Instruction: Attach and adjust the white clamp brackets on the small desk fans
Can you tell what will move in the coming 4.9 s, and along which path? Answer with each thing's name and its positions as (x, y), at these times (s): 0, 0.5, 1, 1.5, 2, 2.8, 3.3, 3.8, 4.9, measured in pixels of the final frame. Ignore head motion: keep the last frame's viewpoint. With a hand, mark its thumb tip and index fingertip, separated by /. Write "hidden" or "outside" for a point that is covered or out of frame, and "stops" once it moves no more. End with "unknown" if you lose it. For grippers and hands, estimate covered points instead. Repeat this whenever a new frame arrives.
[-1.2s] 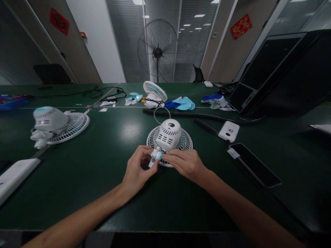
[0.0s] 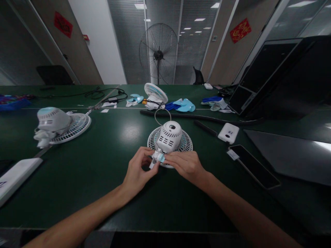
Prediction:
right hand: (167, 163)/(163, 161) (166, 162)/(164, 161) (164, 161)/(165, 166) (163, 159)/(164, 168) (165, 162)/(167, 162) (164, 157)/(164, 169) (166, 165)/(166, 162) (163, 163)/(164, 163) (165, 160)/(164, 165)

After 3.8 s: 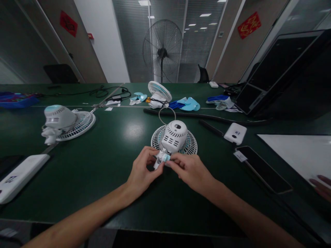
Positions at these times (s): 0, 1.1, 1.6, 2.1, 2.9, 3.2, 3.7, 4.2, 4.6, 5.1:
right hand: (168, 163)/(168, 163) (169, 160)/(168, 165) (173, 164)/(167, 158) (170, 160)/(169, 161) (169, 159)/(169, 159) (172, 161)/(168, 155) stops

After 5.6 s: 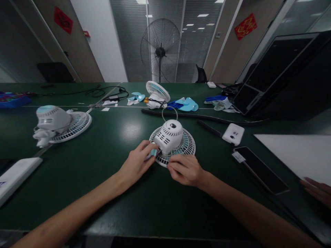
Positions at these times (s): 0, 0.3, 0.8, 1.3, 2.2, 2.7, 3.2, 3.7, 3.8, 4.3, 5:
white desk fan with blue knob: (171, 139) (136, 126) (116, 109) stops
white desk fan with blue cap: (59, 123) (59, 123) (59, 123) (60, 123) (61, 123) (61, 123) (82, 137) (156, 142) (164, 138) (168, 132) (169, 132)
white clamp bracket: (42, 142) (42, 142) (42, 142) (54, 143) (69, 144) (71, 144) (88, 165) (151, 186) (159, 182) (157, 171) (142, 149)
small white screw knob: hidden hidden hidden hidden (78, 139) (83, 142) (104, 149) (176, 160) (182, 156) (183, 152) (173, 152)
left hand: (154, 155)/(159, 149) (126, 136)/(126, 131) (106, 116)/(97, 109) (60, 138)/(51, 137) (62, 132)/(53, 130) (65, 136)/(50, 137) (91, 153)/(77, 151) (151, 161)/(147, 157) (160, 155)/(156, 151) (155, 156)/(154, 147) (148, 151)/(145, 148)
right hand: (171, 167)/(169, 168) (171, 166)/(170, 167) (171, 163)/(171, 164) (171, 162)/(171, 164) (171, 162)/(170, 164) (170, 162)/(170, 164) (170, 162)/(170, 165) (169, 161)/(172, 147) (173, 156)/(178, 144) (174, 154)/(183, 147) (174, 155)/(172, 151)

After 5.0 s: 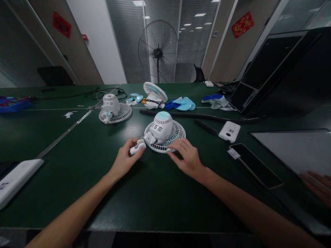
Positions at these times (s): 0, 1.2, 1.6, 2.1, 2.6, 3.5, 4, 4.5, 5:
white clamp bracket: (138, 147) (159, 146) (161, 148) (161, 148) (161, 147) (160, 148) stops
small white screw knob: (170, 150) (171, 144) (171, 143) hidden hidden (166, 146) stops
left hand: (145, 149)/(143, 147) (160, 152)/(158, 146) (161, 154)/(159, 147) (160, 154)/(161, 146) (161, 156)/(159, 145) (162, 157)/(160, 143) (160, 157)/(164, 144) stops
right hand: (170, 153)/(167, 149) (174, 148)/(168, 142) (175, 149)/(170, 143) (175, 152)/(165, 148) (175, 152)/(164, 148) (168, 148)/(167, 140) (167, 146)/(166, 148) (167, 148)/(166, 146) (168, 149)/(166, 147)

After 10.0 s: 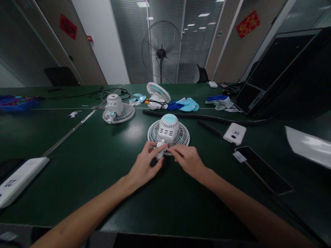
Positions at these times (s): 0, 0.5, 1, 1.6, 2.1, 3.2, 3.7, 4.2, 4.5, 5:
right hand: (169, 151)/(167, 152) (169, 154)/(167, 150) (169, 154)/(167, 148) (169, 154)/(167, 149) (167, 153)/(167, 152) (168, 154)/(167, 151) (169, 154)/(167, 150) (167, 149)/(166, 160) (168, 155)/(168, 152) (168, 156)/(168, 152)

